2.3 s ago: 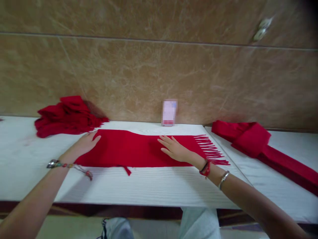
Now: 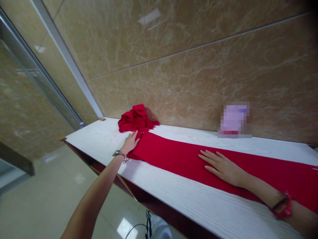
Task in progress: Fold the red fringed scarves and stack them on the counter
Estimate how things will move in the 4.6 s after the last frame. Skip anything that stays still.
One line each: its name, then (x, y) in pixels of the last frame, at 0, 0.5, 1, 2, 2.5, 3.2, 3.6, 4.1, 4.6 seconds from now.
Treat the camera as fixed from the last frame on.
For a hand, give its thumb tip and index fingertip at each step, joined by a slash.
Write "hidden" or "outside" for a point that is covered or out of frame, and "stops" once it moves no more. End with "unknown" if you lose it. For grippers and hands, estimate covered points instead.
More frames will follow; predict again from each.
red fringed scarf: (176, 157) (176, 157) (172, 157) (174, 156) (175, 158) (173, 158) (171, 157) (170, 155) (175, 156)
right hand: (205, 167)/(197, 156) (208, 168)/(200, 156) (214, 169)/(205, 157) (265, 188)/(252, 169) (271, 183)/(259, 166) (228, 164)/(221, 151) (280, 171)/(271, 157) (259, 165)/(253, 153) (242, 184)/(236, 163)

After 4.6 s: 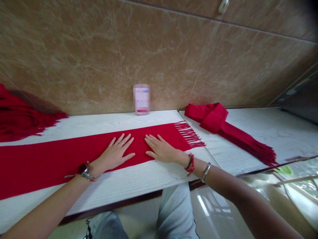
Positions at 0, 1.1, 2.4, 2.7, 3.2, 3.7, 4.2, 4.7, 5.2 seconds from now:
red fringed scarf: (84, 157) (87, 156) (97, 155) (97, 155) (96, 154) (88, 157) (92, 156) (90, 158) hidden
right hand: (146, 152)/(144, 138) (189, 139)/(183, 132) (177, 129)/(173, 123) (181, 128)/(180, 123) (179, 131)/(175, 125) (162, 144)/(156, 131) (157, 134)/(152, 125) (156, 125)/(152, 122) (148, 115)/(146, 106)

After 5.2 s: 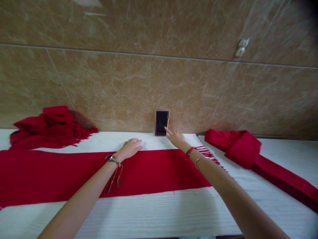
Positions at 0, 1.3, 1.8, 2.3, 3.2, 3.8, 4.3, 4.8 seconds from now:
red fringed scarf: hidden (107, 172) (111, 171) (112, 170) (113, 171) (115, 171) (111, 172) (111, 172)
right hand: (167, 136)/(166, 127) (190, 156)/(186, 150) (195, 162)/(189, 152) (220, 166)/(212, 156) (218, 172)/(217, 176) (227, 169)/(225, 172) (207, 169)/(200, 159) (177, 154)/(172, 148)

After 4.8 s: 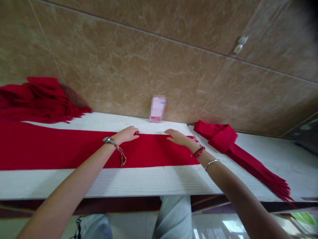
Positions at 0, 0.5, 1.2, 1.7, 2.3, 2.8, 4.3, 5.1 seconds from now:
red fringed scarf: (105, 150) (105, 150) (102, 149) (101, 157) (102, 157) (101, 155) (103, 156) (108, 155)
left hand: (138, 136)/(139, 134) (124, 137)/(121, 135) (109, 135)/(109, 134) (101, 163)/(105, 166) (107, 165)/(111, 165) (104, 161)/(115, 163) (144, 161)/(149, 155) (166, 159)/(174, 154)
right hand: (168, 138)/(164, 133) (172, 137)/(170, 136) (180, 136)/(179, 137) (187, 159)/(185, 163) (190, 162)/(184, 163) (190, 161)/(186, 163) (206, 161)/(200, 158) (210, 154)/(209, 157)

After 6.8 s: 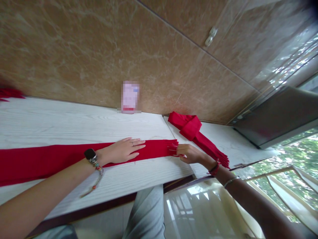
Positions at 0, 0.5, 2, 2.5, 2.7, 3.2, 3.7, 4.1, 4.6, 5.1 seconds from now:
right hand: (180, 155)/(179, 159) (174, 155)/(172, 158) (182, 152)/(183, 156) (175, 150)/(173, 153) (185, 149)/(183, 151) (174, 143)/(172, 145) (176, 155)/(175, 158) (184, 149)/(182, 152) (162, 150)/(158, 139) (157, 144)/(154, 134)

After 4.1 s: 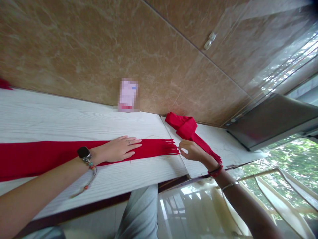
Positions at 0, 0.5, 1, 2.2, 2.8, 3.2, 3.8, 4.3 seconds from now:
red fringed scarf: (55, 157) (51, 157) (52, 158) (44, 148) (46, 148) stops
left hand: (134, 153)/(142, 147) (135, 153)/(142, 147) (135, 153)/(142, 147) (121, 147)/(128, 139) (119, 140)/(122, 134) (116, 142)/(130, 138) (126, 143)/(129, 135) (126, 144)/(130, 135)
right hand: (180, 150)/(178, 152) (158, 149)/(154, 139) (153, 143)/(151, 133) (139, 141)/(132, 134) (140, 139)/(136, 133) (141, 139)/(135, 134) (139, 142)/(133, 133) (142, 140)/(141, 130)

